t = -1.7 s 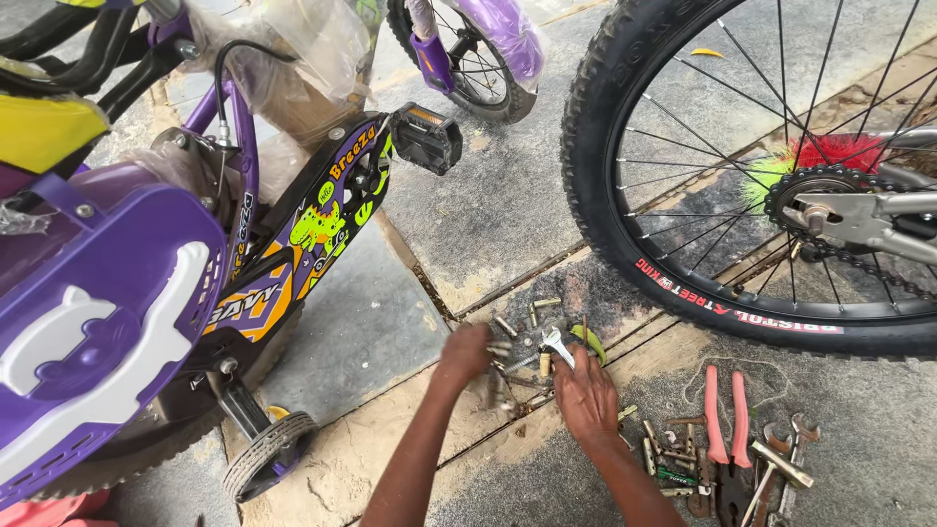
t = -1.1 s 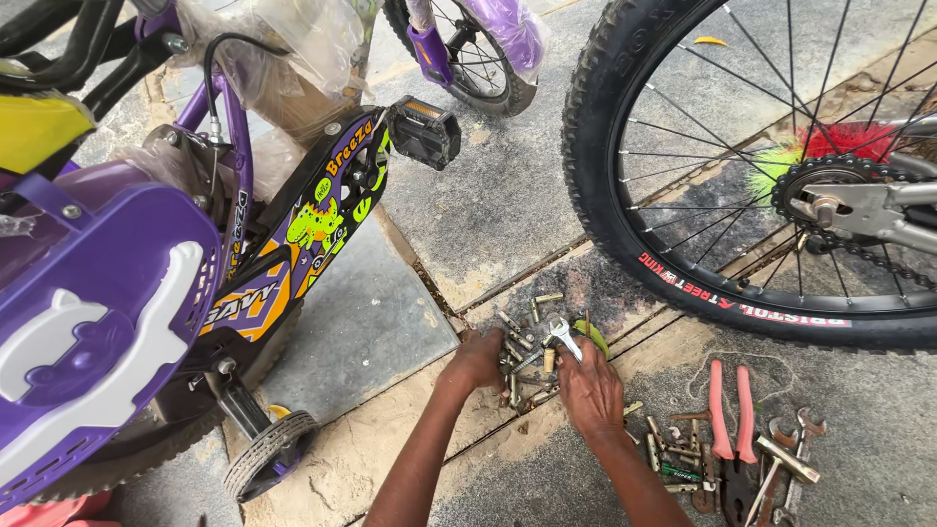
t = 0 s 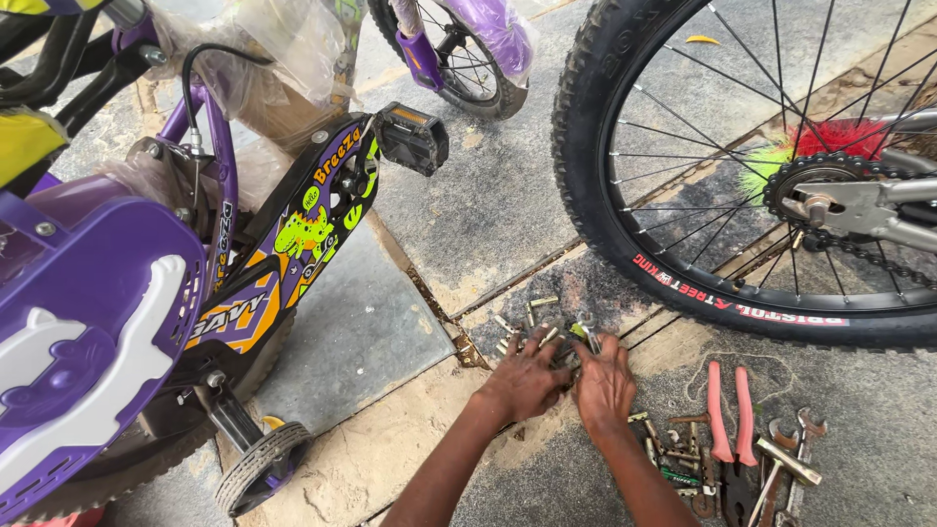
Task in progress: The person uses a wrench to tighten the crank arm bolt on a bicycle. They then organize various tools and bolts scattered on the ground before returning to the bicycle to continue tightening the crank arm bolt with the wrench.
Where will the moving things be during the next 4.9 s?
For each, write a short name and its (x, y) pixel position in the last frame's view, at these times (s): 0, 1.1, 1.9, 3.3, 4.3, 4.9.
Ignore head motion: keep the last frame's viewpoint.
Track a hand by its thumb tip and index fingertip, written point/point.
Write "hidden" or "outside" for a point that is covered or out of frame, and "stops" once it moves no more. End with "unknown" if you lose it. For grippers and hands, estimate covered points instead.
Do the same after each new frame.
small silver open-end wrench: (587, 338) (589, 336) (573, 340) (624, 454) hidden outside
large rusty double-ended wrench: hidden hidden hidden (615, 454) hidden outside
bunch of metal sockets and bits: (527, 338) (504, 330) (519, 368) (498, 362) (515, 384) (515, 384)
left hand: (560, 395)/(564, 382) (542, 328)/(556, 300) (522, 316)/(518, 296) (496, 408)/(506, 395) outside (639, 468)/(663, 442)
right hand: (588, 384)/(578, 344) (584, 373)/(588, 346) (586, 365)/(578, 351) (611, 465)/(639, 436) (620, 497)/(626, 483) outside

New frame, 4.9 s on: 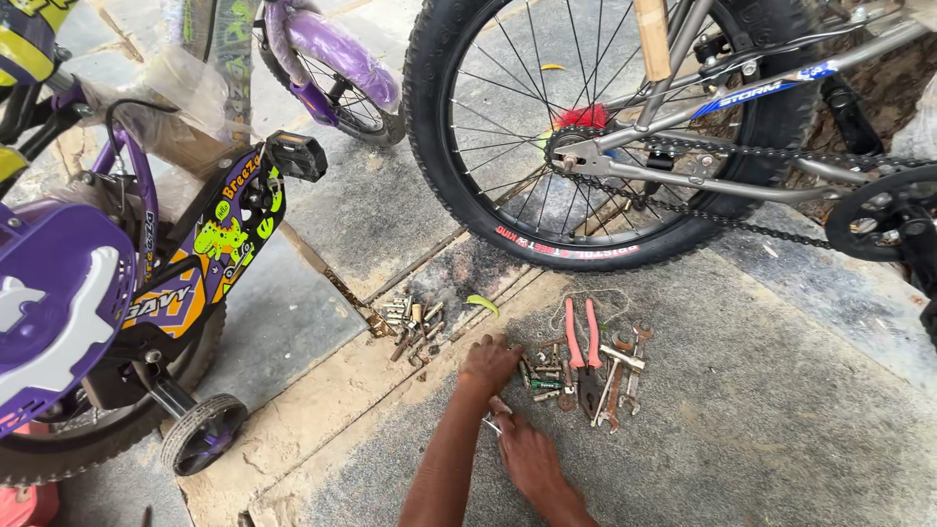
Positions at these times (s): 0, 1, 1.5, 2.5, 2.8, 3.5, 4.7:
small silver open-end wrench: (493, 426) (640, 375) (638, 369) (643, 375) (644, 361) (604, 359) (524, 375)
large rusty double-ended wrench: (514, 427) (517, 434) (517, 434) (517, 434) (517, 434) (509, 436) (513, 393)
bunch of loose bolts and sockets: (543, 375) (543, 375) (554, 376) (559, 386) (569, 386) (551, 372) (551, 372)
left hand: (502, 368)/(519, 348) (519, 371)/(516, 354) (562, 374)/(557, 364) (553, 358)/(563, 348) (568, 367)/(578, 356) (489, 373)/(482, 351) (527, 320)/(501, 301)
right hand: (504, 436)/(504, 421) (627, 376)/(630, 374) (627, 376)/(631, 359) (624, 381)/(633, 372) (628, 364)/(639, 353) (596, 359)/(599, 356) (510, 380)/(518, 386)

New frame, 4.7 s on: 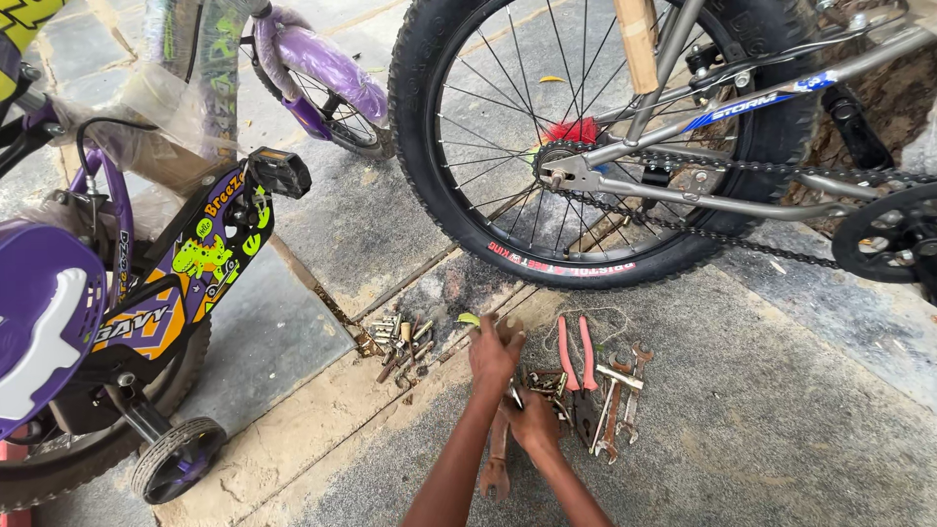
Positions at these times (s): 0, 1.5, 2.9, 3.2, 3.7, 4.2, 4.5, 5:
small silver open-end wrench: (515, 395) (562, 377) (576, 371) (576, 368) (583, 370) stops
large rusty double-ended wrench: (501, 416) (510, 365) (518, 368) (518, 368) (518, 368) (518, 368) (513, 371) (531, 375)
green-handled screwdriver: hidden (539, 406) (568, 426) stops
left hand: (519, 338)/(493, 318) (518, 407)/(523, 366) (535, 356)/(540, 341) (554, 365)/(540, 355) (523, 358)/(517, 354) (517, 364)/(528, 349) (516, 356)/(514, 349) (527, 366)/(529, 361)
right hand: (501, 400)/(510, 406) (555, 384)/(560, 364) (563, 379)/(566, 362) (564, 377)/(565, 363) stops

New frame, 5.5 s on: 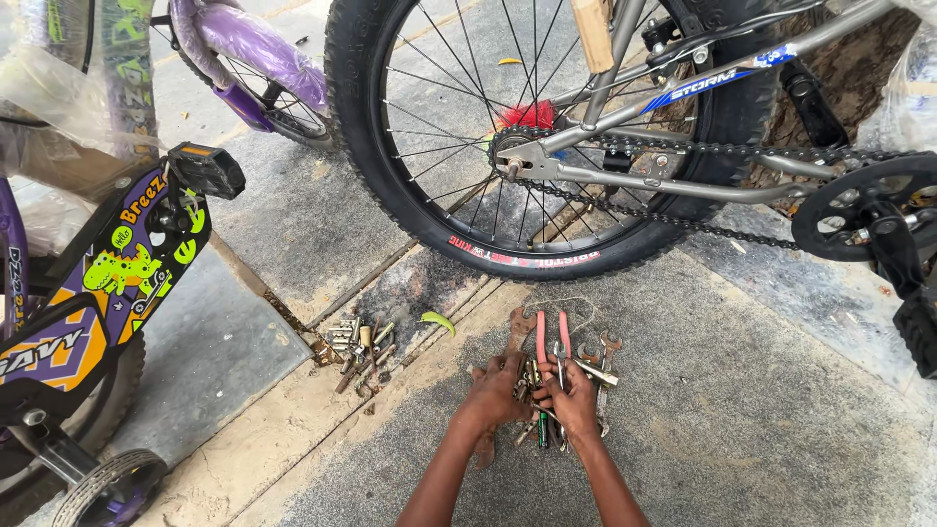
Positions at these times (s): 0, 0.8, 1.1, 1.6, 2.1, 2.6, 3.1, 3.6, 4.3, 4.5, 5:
small silver open-end wrench: (561, 370) (604, 375) (602, 376) (600, 373) (630, 380) (642, 365) (616, 247) (778, 153) (761, 168) stops
left hand: (530, 420)/(520, 353) (532, 447)/(530, 358) (531, 440)/(528, 359) (530, 428)/(523, 374) (529, 432)/(524, 381) (552, 410)/(553, 366) (611, 380)/(616, 333) (662, 242)/(660, 203) (672, 143)/(681, 143) (678, 156)/(680, 142) (684, 161)/(677, 152)
right hand: (547, 374)/(548, 357) (598, 385)/(610, 368) (597, 389)/(606, 374) (586, 379)/(583, 362) (611, 386)/(609, 369) (622, 369)/(620, 363) (638, 272)/(620, 244) (784, 168)/(784, 143) (774, 183)/(764, 166) stops

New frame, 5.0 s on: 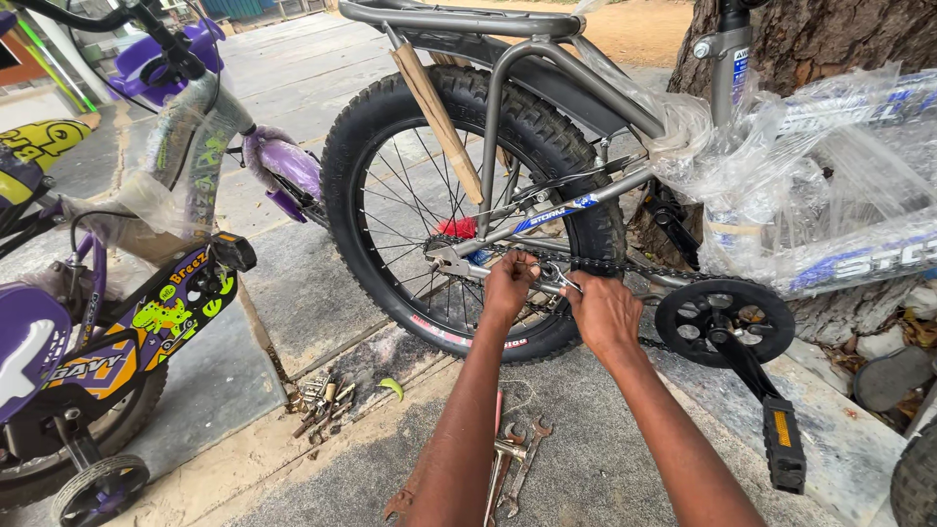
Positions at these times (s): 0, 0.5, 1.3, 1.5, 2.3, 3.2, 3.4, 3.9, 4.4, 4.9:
small silver open-end wrench: (568, 283) (600, 284) (626, 293) (629, 296) (644, 318) (739, 335) (738, 341) (788, 398) (793, 386) (813, 381)
black bicycle pedal with orange reflector: (783, 444) (783, 444) (783, 444) (783, 444) (783, 444) (783, 444) (783, 444) (783, 444) (773, 448) (763, 458)
left hand: (537, 273)/(532, 266) (529, 273)/(526, 262) (548, 294)/(535, 252) (535, 301)/(537, 276) (509, 301)/(513, 288) (652, 357)/(687, 323) (658, 361)/(695, 315) (663, 376)/(696, 319) (785, 464)/(729, 425) (776, 471)/(751, 448)
right hand: (569, 290)/(572, 280) (599, 295)/(607, 290) (627, 307)/(633, 291) (629, 310)/(636, 294) (650, 330)/(665, 330) (774, 355)/(764, 345) (777, 361)/(759, 350) (798, 417)/(799, 411) (807, 408)/(790, 394) (777, 389)/(788, 396)

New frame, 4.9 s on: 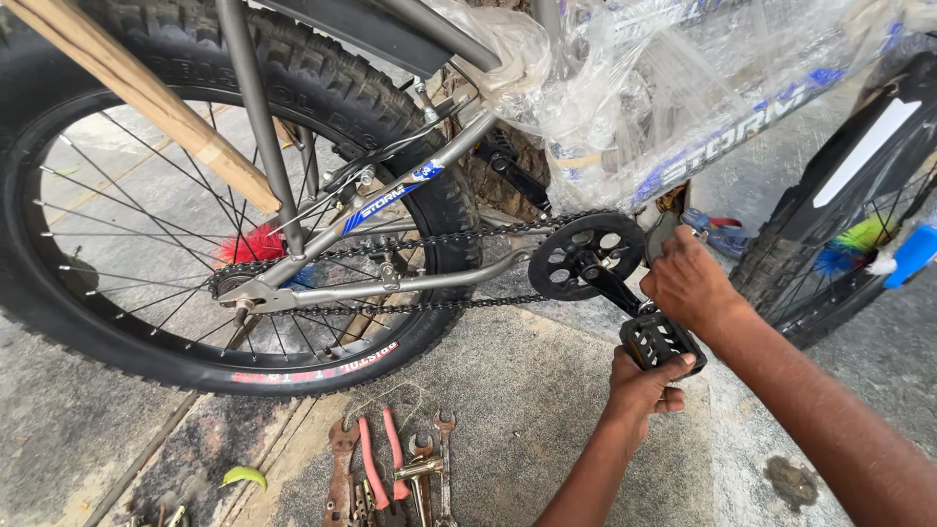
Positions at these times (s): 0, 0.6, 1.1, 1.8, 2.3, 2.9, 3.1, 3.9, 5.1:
small silver open-end wrench: (696, 267) (709, 253) (686, 297) (698, 245) (683, 256) (666, 269) (655, 277) (674, 260) (671, 250)
left hand: (691, 359)/(658, 345) (699, 359)/(672, 354) (697, 358)/(665, 353) (693, 352)/(639, 331) (689, 357)/(651, 337) (696, 353)/(644, 331) (700, 354)/(648, 331) (698, 356)/(657, 337) (672, 357)/(653, 342)
right hand: (668, 285)/(676, 287) (681, 299)/(691, 307) (699, 304)/(690, 293) (669, 292)/(680, 299) (690, 314)/(681, 313) (666, 260)/(659, 260) (652, 280)/(640, 277) (663, 248)/(678, 224) (664, 255)/(673, 237)

